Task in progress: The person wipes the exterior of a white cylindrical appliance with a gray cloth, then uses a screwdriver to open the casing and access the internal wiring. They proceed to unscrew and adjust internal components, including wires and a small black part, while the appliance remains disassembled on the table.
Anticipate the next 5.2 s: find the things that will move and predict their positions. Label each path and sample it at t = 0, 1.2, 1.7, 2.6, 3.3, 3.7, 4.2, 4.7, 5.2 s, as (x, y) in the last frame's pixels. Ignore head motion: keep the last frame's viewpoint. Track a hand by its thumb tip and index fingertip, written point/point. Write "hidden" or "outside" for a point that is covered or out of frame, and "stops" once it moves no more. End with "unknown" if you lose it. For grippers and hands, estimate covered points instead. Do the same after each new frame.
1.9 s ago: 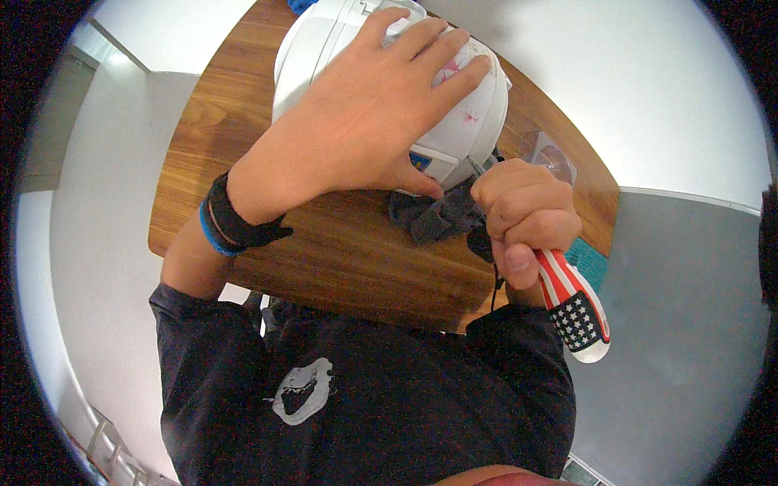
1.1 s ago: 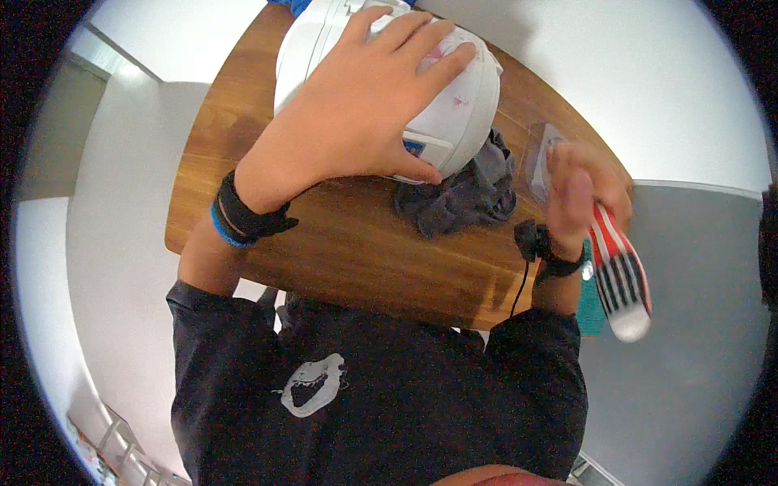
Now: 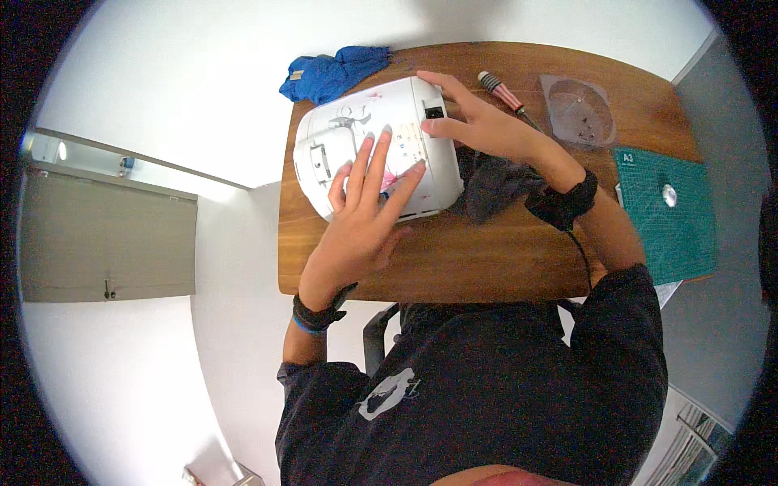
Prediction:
white cylindrical appliance body: (374, 148) (378, 129) (381, 143) (390, 143) (372, 147) (369, 158) (372, 149) (377, 148) (381, 149)
round gray-white base cover: (440, 143) (443, 122) (443, 130) (454, 128) (434, 130) (429, 144) (431, 134) (436, 123) (439, 132)
left hand: (400, 224)/(419, 164) (392, 197)/(365, 107) (404, 196)/(393, 85) (388, 190)/(403, 84) (386, 193)/(376, 92) (399, 212)/(375, 110) (408, 194)/(381, 85) (421, 174)/(374, 75) (407, 178)/(391, 78)
right hand: (426, 126)/(416, 78) (458, 168)/(445, 87) (458, 181)/(441, 80) (472, 189)/(449, 86) (456, 167)/(440, 76) (465, 129)/(450, 70) (430, 192)/(395, 88) (454, 180)/(421, 73) (460, 185)/(434, 80)

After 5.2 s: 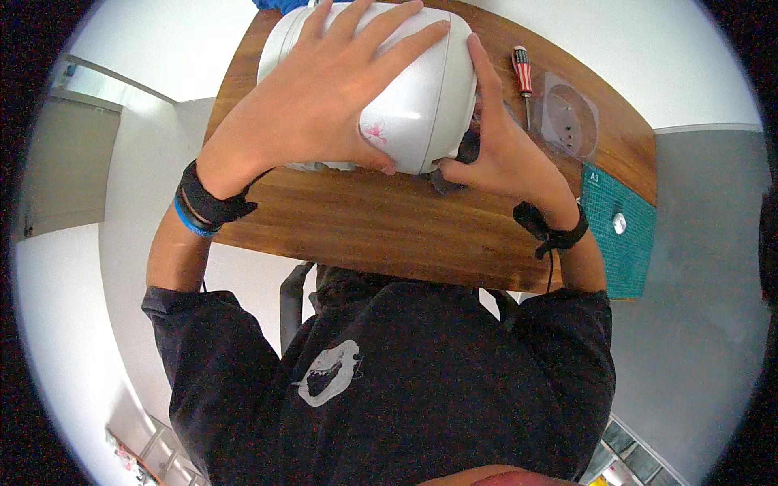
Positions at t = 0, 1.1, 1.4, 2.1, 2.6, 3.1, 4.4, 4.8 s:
white cylindrical appliance body: (367, 87) (340, 71) (332, 65) (337, 45) stops
round gray-white base cover: (453, 95) (454, 80) (471, 81) (487, 117) stops
American flag pattern screwdriver: (524, 80) (524, 80) (524, 80) (524, 80) (539, 66) (554, 53) (481, 117) (471, 124)
left hand: (400, 133)/(434, 16) (383, 130)/(410, 6) (362, 124)/(419, 11) (341, 108)/(404, 27) (446, 153)/(451, 99) (428, 128)/(417, 88) (420, 116)/(409, 99) (419, 117)/(409, 98)
right hand: (445, 155)/(474, 40) (455, 151)/(479, 49) (461, 114)/(521, 42) (536, 98)/(537, 88) (500, 57)/(502, 47) (566, 67)/(584, 56) (495, 133)/(501, 117) (483, 140)/(487, 123)

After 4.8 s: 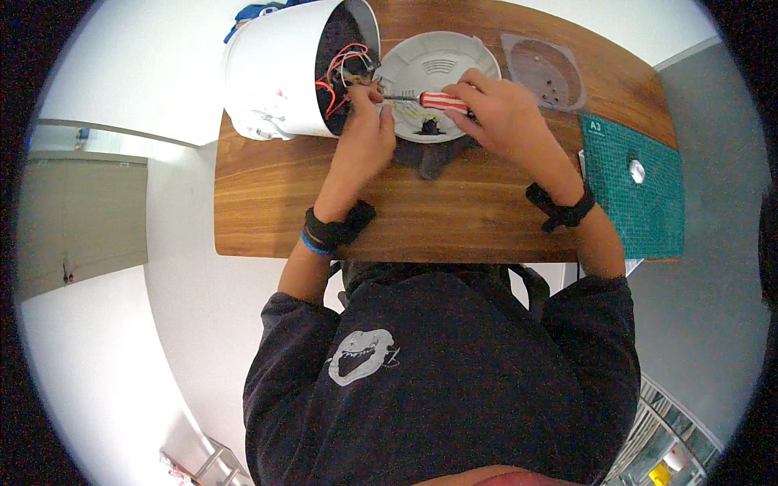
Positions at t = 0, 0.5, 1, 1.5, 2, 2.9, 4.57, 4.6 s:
left hand: (388, 108)/(372, 94) (388, 109)/(373, 97) (389, 110)/(373, 97) (387, 110)/(373, 98) (389, 107)/(375, 96) (391, 107)/(377, 89) (395, 108)/(375, 79) (395, 108)/(375, 79)
right hand: (450, 113)/(449, 94) (457, 111)/(461, 92) (452, 109)/(460, 95) (451, 109)/(451, 93) (446, 106)/(444, 84) (456, 106)/(451, 85) (469, 106)/(457, 80) (469, 105)/(455, 80)

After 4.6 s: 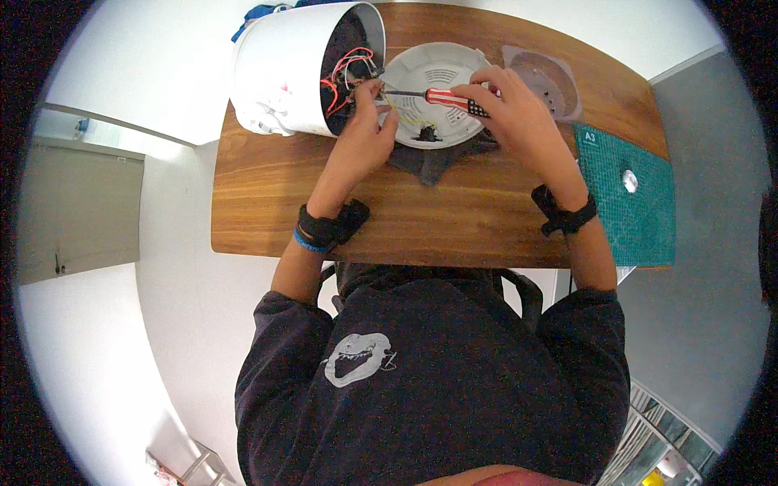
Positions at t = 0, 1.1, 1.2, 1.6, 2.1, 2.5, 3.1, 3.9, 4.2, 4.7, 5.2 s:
American flag pattern screwdriver: (444, 98) (445, 100) (443, 101) (442, 106) (444, 123) (445, 118) (469, 124) (481, 120) (480, 121) (485, 119) (533, 100)
left hand: (396, 112)/(378, 82) (402, 115)/(385, 84) (402, 116)/(384, 84) (402, 122)/(384, 90) (404, 131)/(384, 97) (398, 127)/(385, 100) (395, 118)/(397, 102) (400, 123)/(404, 108) (399, 120)/(405, 104) (406, 123)/(408, 113) (448, 109)/(440, 98)
right hand: (469, 111)/(457, 85) (475, 118)/(454, 82) (474, 120)/(453, 84) (476, 136)/(454, 97) (470, 154)/(451, 117) (474, 149)/(449, 131) (494, 160)/(478, 138) (506, 140)/(494, 128) (506, 141)/(495, 129) (511, 140)/(501, 123) (544, 124)/(549, 102)

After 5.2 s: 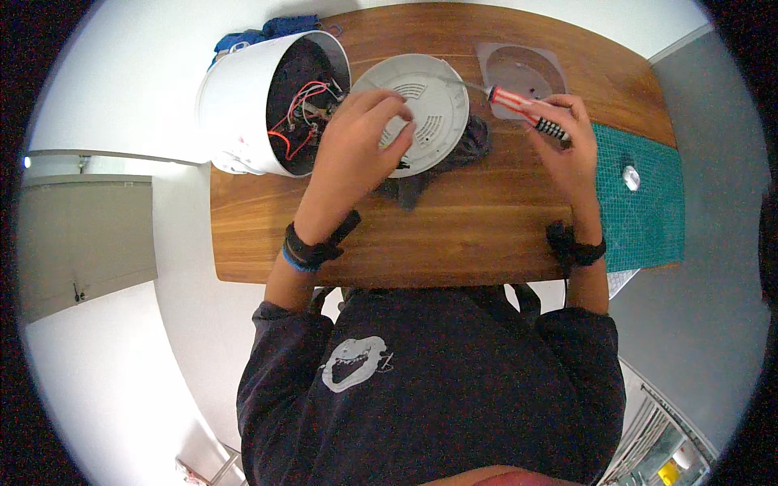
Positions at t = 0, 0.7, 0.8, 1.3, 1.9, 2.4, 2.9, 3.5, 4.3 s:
American flag pattern screwdriver: (511, 102) (556, 88) (556, 90) (521, 95) (371, 103) (378, 108) (378, 115) (379, 115) (382, 109)
left hand: (413, 127)/(403, 118) (506, 80)/(500, 72) (498, 79)/(493, 72) (294, 115)/(295, 83) (283, 130)/(299, 66) (292, 140)/(301, 64) (288, 165)/(282, 65) (282, 156)/(288, 61) unknown
right hand: (526, 126)/(528, 102) (560, 107)/(569, 90) (560, 109)/(569, 92) (534, 116)/(538, 97) (402, 120)/(377, 79) (405, 132)/(388, 89) (404, 138)/(387, 96) (406, 130)/(387, 104) (420, 123)/(396, 87)

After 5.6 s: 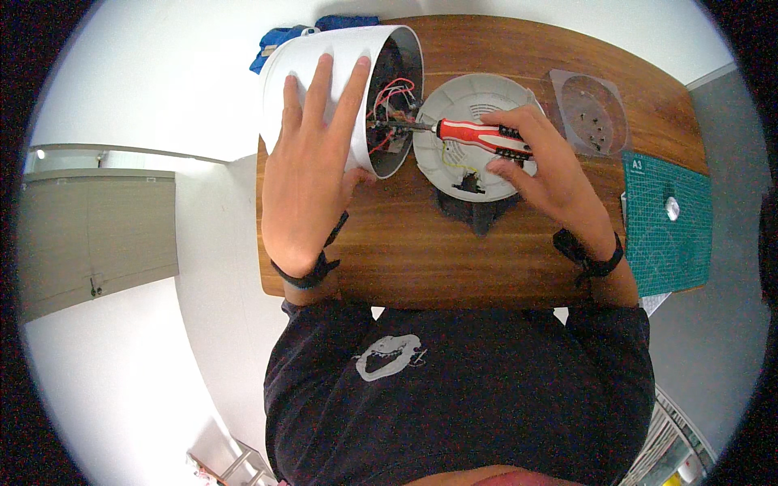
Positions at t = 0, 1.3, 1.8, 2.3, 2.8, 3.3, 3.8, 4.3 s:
American flag pattern screwdriver: (464, 131) (470, 126) (476, 125) (471, 141) (474, 132) (508, 135) (534, 133) (544, 139)
right hand: (501, 162)/(485, 118) (501, 148)/(497, 106) (508, 148)/(497, 100) (496, 166)/(473, 123) (508, 152)/(478, 130) (540, 164)/(515, 132) (565, 156)/(543, 129) (575, 156)/(554, 130)

